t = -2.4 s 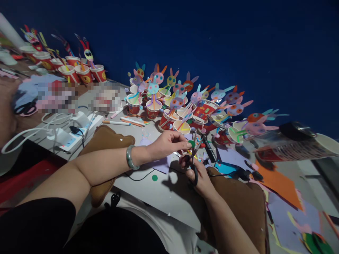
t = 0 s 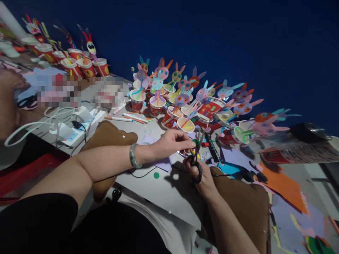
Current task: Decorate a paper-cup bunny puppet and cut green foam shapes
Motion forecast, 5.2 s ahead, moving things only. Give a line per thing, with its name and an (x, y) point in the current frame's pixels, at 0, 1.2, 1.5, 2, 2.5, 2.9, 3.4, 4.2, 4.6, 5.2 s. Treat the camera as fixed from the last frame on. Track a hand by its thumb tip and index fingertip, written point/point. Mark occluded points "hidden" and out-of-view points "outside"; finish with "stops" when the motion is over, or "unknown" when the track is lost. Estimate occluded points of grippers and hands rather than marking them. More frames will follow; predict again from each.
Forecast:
left hand: (202, 145)/(191, 146) (195, 145)/(190, 145) (195, 144)/(190, 145) (196, 146)/(190, 147) (194, 145)/(190, 145) (194, 143)/(189, 144) (193, 144)/(188, 145) (194, 142)/(189, 143) (197, 147)/(188, 147) (193, 146)/(187, 147)

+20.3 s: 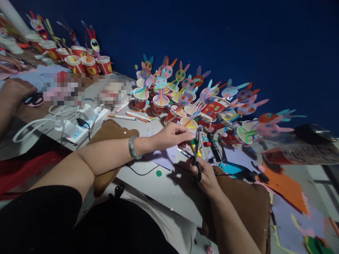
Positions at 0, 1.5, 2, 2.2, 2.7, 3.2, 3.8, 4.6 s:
black-handled scissors: (196, 157) (196, 157) (195, 157) (195, 157) (195, 157) (208, 154) (209, 156) (218, 154)
small green foam piece: (193, 142) (193, 141) (192, 142) (192, 142) (193, 141) (192, 142) (191, 157) (197, 155)
left hand: (196, 138)/(188, 144) (194, 134)/(188, 142) (193, 144)/(187, 145) (192, 143)/(187, 145) (192, 143)/(188, 144) (192, 140)/(190, 145) (191, 158)/(187, 159) (176, 138)/(186, 140)
right hand: (191, 166)/(191, 170) (189, 164)/(191, 169) (187, 164)/(190, 169) (188, 164)/(190, 169) (188, 164)/(190, 170) (197, 157)/(196, 165) (190, 158)/(192, 159) (197, 155)/(199, 158)

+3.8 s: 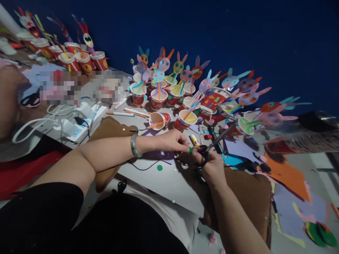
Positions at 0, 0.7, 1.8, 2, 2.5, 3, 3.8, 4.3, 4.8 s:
black-handled scissors: (209, 149) (218, 146) stops
small green foam piece: (191, 150) (197, 148) stops
red paper-cup bunny puppet with orange stem: (159, 121) hidden (164, 106) (167, 105) (171, 109) stops
left hand: (191, 152)/(187, 152) (175, 133)/(185, 134) (158, 98)/(162, 97) (156, 101)/(162, 98) (165, 101)/(169, 102) (166, 100)/(169, 101) (171, 98)/(176, 100) (173, 89)/(178, 86) (169, 115)/(169, 110)
right hand: (190, 152)/(192, 153) (197, 149)/(199, 151) stops

